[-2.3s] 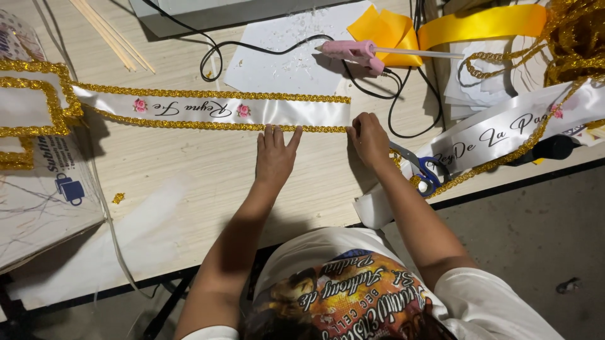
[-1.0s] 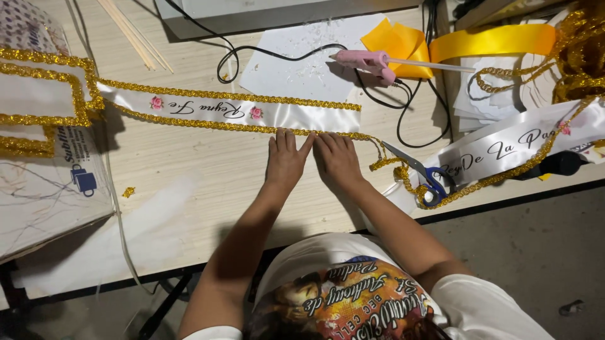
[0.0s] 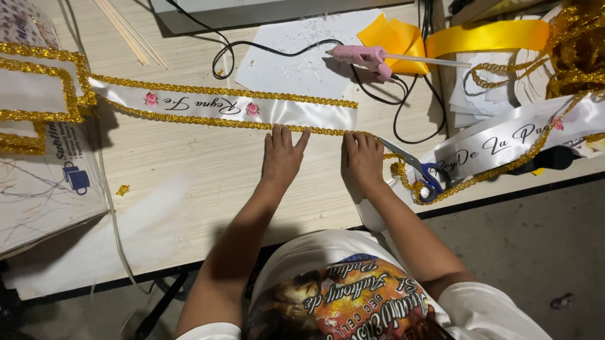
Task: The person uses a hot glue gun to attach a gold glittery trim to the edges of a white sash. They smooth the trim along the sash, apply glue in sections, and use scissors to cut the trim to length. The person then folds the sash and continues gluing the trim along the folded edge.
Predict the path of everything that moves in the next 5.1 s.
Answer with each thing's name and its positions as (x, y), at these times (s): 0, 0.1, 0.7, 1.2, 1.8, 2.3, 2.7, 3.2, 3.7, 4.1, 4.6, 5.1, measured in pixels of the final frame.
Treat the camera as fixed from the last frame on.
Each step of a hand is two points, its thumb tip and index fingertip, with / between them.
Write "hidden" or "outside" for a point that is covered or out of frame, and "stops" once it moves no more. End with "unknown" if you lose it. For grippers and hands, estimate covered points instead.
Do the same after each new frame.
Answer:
left hand: (295, 147)/(306, 128) (295, 144)/(302, 127) (300, 147)/(297, 135) (298, 147)/(298, 133) (299, 147)/(299, 133) (299, 147)/(299, 133) (300, 147)/(295, 132) (300, 147)/(300, 130) (301, 146)/(302, 130) stops
right hand: (350, 151)/(349, 131) (349, 147)/(348, 132) (318, 154)/(317, 141) (332, 151)/(334, 137) (349, 155)/(350, 134) (363, 141)/(365, 132) (362, 140)/(361, 135) (308, 150)/(307, 136) (353, 155)/(355, 137) (350, 154)/(350, 134) (352, 152)/(352, 133) (364, 149)/(364, 138)

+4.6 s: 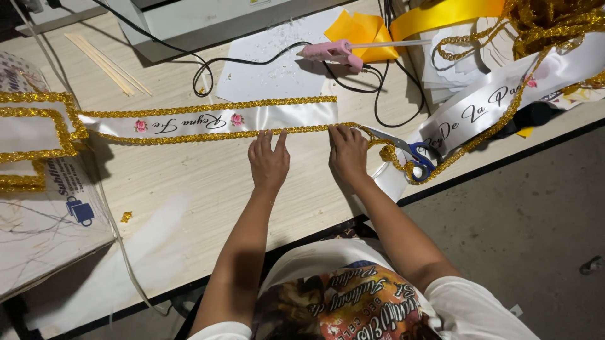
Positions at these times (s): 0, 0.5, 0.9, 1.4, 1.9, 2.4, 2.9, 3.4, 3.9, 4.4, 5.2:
gold glitter trim strand: (386, 149) (387, 150) (387, 153) (385, 151) (386, 149) (342, 115) (346, 118) (363, 131) (366, 138) (344, 115) (316, 129)
blue-handled scissors: (409, 149) (409, 149) (409, 149) (409, 149) (409, 149) (409, 149) (409, 149) (402, 150) (411, 147) (378, 167) (322, 139)
left hand: (283, 148)/(283, 131) (284, 149)/(284, 132) (284, 150)/(282, 131) (290, 144)/(286, 128) (257, 152)/(259, 146) (318, 116)/(320, 123) (315, 117)/(318, 120) (311, 110)/(311, 116) (303, 107)/(303, 113) (292, 97)/(293, 100) (294, 98)/(302, 86)
right hand: (335, 145)/(331, 126) (346, 140)/(345, 129) (341, 129)/(342, 113) (339, 127)/(338, 120) (338, 120)/(337, 116) (350, 128)/(350, 121) (326, 119)/(332, 114) (418, 164)/(423, 158) (424, 169)/(429, 155) (366, 202)/(365, 162) (333, 190)/(315, 165)

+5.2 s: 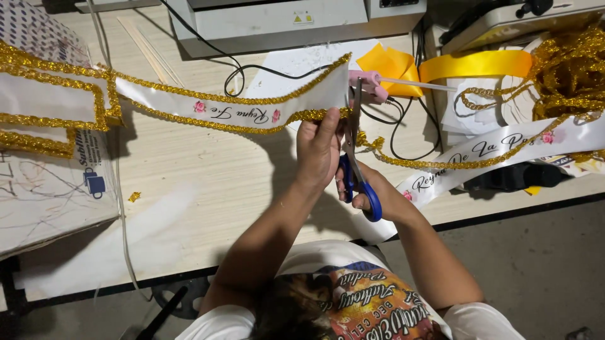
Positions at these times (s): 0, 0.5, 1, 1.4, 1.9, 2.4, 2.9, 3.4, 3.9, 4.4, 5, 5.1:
white "Reyna Fe" sash with gold edging: (244, 113) (246, 113) (245, 114) (246, 113) (246, 119) (250, 115) (253, 114) (253, 127) (253, 123) (260, 123) (284, 131) (300, 135)
gold glitter trim strand: (372, 144) (373, 153) (372, 154) (372, 154) (374, 154) (374, 129) stops
blue-handled scissors: (352, 156) (354, 155) (354, 155) (357, 155) (353, 155) (362, 153) (415, 143) (414, 115) (419, 119) stops
left hand: (334, 112)/(342, 103) (337, 114)/(340, 105) (342, 117)/(347, 115) (348, 118)/(353, 124) (347, 118)/(352, 122) (349, 118)/(353, 127) (372, 131)/(373, 134) (368, 142)/(369, 146) (361, 142)/(361, 147) (339, 142)/(341, 141) (282, 138)/(284, 135) (271, 135)/(274, 132)
right hand: (357, 205)/(339, 179) (362, 205)/(342, 181) (365, 201)/(343, 182) (370, 199)/(344, 177) (365, 192)/(343, 182) (371, 193)/(339, 171) (409, 165)/(429, 152) (418, 137)/(427, 119) (370, 143)/(368, 144) (395, 146)/(393, 149) (438, 170)/(436, 171) (454, 179)/(452, 178)

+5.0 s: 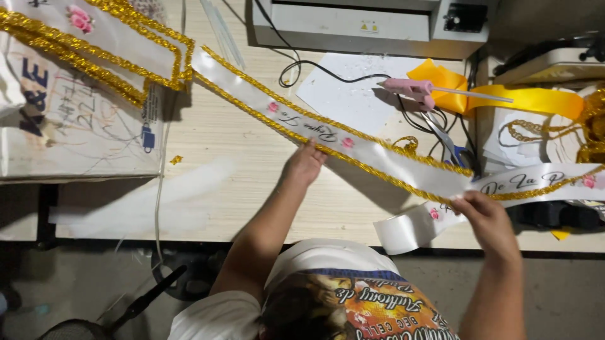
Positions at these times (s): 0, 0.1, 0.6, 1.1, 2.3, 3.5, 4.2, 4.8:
white "Reyna Fe" sash with gold edging: (321, 132) (336, 139) (361, 161) (355, 172) (373, 177) stops
gold glitter trim strand: (406, 145) (406, 145) (406, 145) (406, 145) (419, 146) (394, 148) (355, 130) (357, 147)
left hand: (312, 140)/(315, 138) (302, 135)/(305, 133) (267, 124)/(268, 122) (250, 121)/(250, 124) (406, 146)/(402, 123) (361, 148)/(372, 142) (323, 140)/(328, 135) (292, 156)/(292, 151)
right hand: (459, 201)/(457, 201) (472, 212)/(470, 212) (506, 238)/(501, 240) (483, 247)/(480, 250) (423, 157)/(421, 156) (407, 139)/(412, 132) (381, 133)/(382, 135) (424, 100)/(452, 82)

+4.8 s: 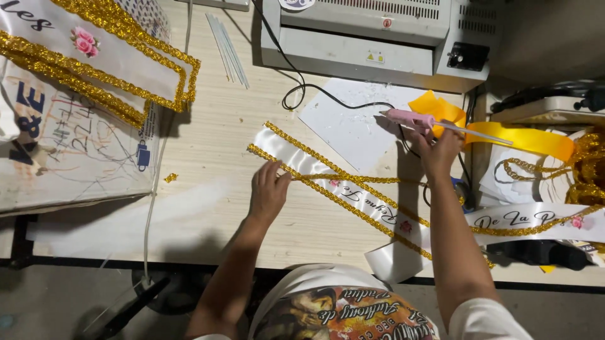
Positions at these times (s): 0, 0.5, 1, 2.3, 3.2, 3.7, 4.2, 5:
gold glitter trim strand: (354, 178) (358, 182) (358, 180) (341, 176) stops
pink hot glue gun: (414, 121) (405, 126) (411, 112) (266, 132) (253, 134) (260, 128) (265, 121) (276, 110)
right hand: (419, 134)/(447, 120) (405, 138)/(411, 137) (410, 123)/(409, 116) (284, 138)/(286, 134) (271, 139)/(281, 135) (276, 135)/(284, 128) (284, 128)/(291, 123) (293, 117)/(300, 111)

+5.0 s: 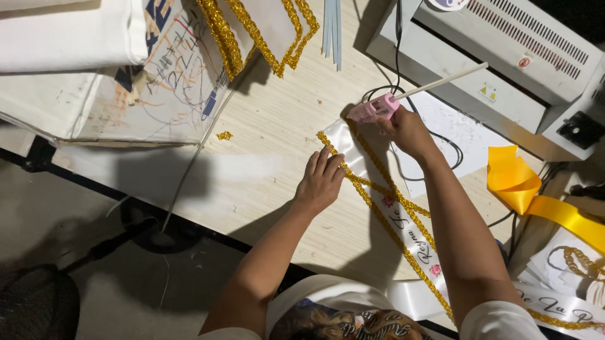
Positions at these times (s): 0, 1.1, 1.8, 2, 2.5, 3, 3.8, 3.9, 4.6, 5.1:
gold glitter trim strand: (383, 190) (380, 188) (380, 187) (381, 187) (395, 196) (401, 204) (399, 202) (400, 203) (436, 219) (377, 193)
pink hot glue gun: (375, 109) (348, 124) (345, 126) (344, 127) (450, 132) (447, 128) (423, 139) (427, 138) (433, 138) (433, 138)
right hand: (378, 120)/(384, 116) (352, 136)/(362, 132) (347, 137)/(359, 129) (345, 137)/(357, 127) (446, 147)/(443, 146) (438, 141)/(440, 135) (422, 156)/(424, 149) (423, 156)/(422, 147) (359, 151)/(359, 131) (352, 142)/(350, 136)

